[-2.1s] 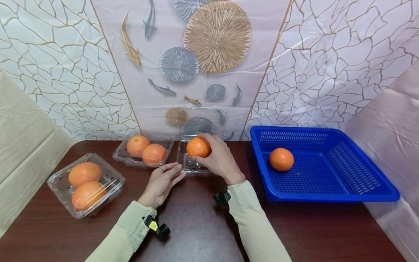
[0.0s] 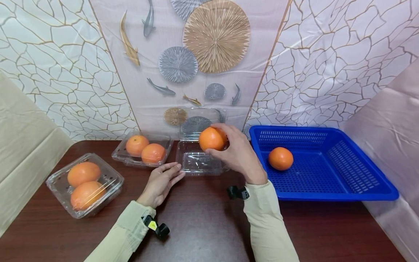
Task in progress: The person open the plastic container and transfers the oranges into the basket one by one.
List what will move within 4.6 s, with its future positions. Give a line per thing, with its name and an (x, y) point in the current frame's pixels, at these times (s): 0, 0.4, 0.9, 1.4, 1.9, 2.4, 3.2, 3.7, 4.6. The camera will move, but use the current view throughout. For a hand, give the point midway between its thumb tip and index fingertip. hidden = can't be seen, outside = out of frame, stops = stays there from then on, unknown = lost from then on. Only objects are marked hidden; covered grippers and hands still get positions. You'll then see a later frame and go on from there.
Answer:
orange: (212, 140) (218, 138) (224, 136) (235, 134) (242, 133) (252, 133) (261, 133) (267, 134) (275, 135)
right hand: (213, 138) (217, 137) (224, 135) (235, 132) (242, 131) (253, 130) (263, 128) (269, 127) (279, 127)

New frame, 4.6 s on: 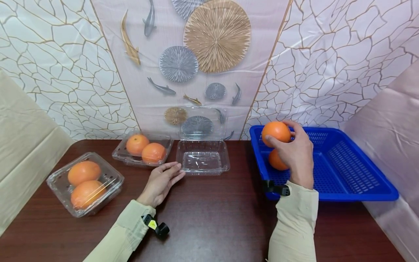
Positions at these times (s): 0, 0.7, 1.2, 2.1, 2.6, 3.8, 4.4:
orange: (276, 135) (279, 138) (272, 143) (270, 152) (273, 159) stops
right hand: (279, 127) (283, 132) (275, 137) (273, 142) (272, 142) (265, 133) (255, 131)

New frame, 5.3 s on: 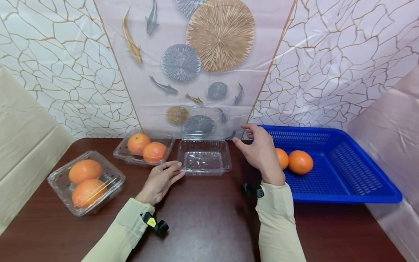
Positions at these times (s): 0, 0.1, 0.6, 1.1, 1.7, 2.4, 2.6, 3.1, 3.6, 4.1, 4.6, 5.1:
clear plastic clamshell container: (204, 156) (204, 156) (204, 156) (207, 156) (214, 152) (225, 153) (228, 153) (231, 155) stops
left hand: (184, 163) (184, 163) (184, 163) (188, 162) (197, 157) (210, 156) (214, 155) (211, 157) (188, 157) (156, 146) (125, 140) (123, 142)
right hand: (242, 132) (240, 133) (232, 135) (228, 139) (231, 139) (220, 142) (213, 142) (197, 144) (192, 146) (185, 148) (177, 150) (172, 155)

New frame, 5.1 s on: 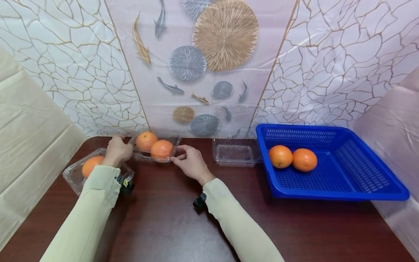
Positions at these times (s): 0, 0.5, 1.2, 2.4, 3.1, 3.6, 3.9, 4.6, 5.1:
clear plastic clamshell container: (154, 146) (157, 146) (168, 148) (183, 152) stops
orange: (162, 150) (166, 149) (176, 152) (192, 154) (195, 153) (192, 152) (191, 152) (192, 152) (195, 151)
left hand: (132, 140) (139, 141) (149, 144) (163, 149) (171, 153) (168, 156) (167, 157) (166, 160) (168, 161)
right hand: (178, 153) (180, 153) (192, 154) (205, 163) (204, 156) (201, 156) (200, 154) (202, 152) (203, 152)

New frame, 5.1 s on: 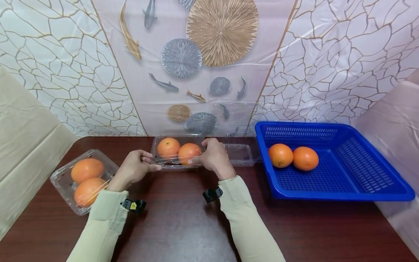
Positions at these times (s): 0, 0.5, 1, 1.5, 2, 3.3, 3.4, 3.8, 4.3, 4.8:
left hand: (163, 162) (162, 161) (163, 162) (163, 159) (164, 155) (165, 157) (166, 157) (166, 155) stops
right hand: (200, 152) (200, 153) (201, 153) (201, 148) (200, 140) (202, 134) (202, 133) (210, 126) (209, 131) (200, 142)

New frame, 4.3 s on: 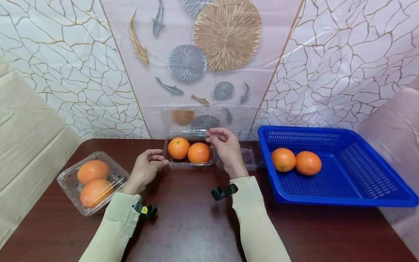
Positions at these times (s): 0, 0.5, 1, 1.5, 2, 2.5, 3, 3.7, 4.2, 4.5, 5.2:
right hand: (213, 134) (204, 145) (203, 147) (199, 148) (198, 150) stops

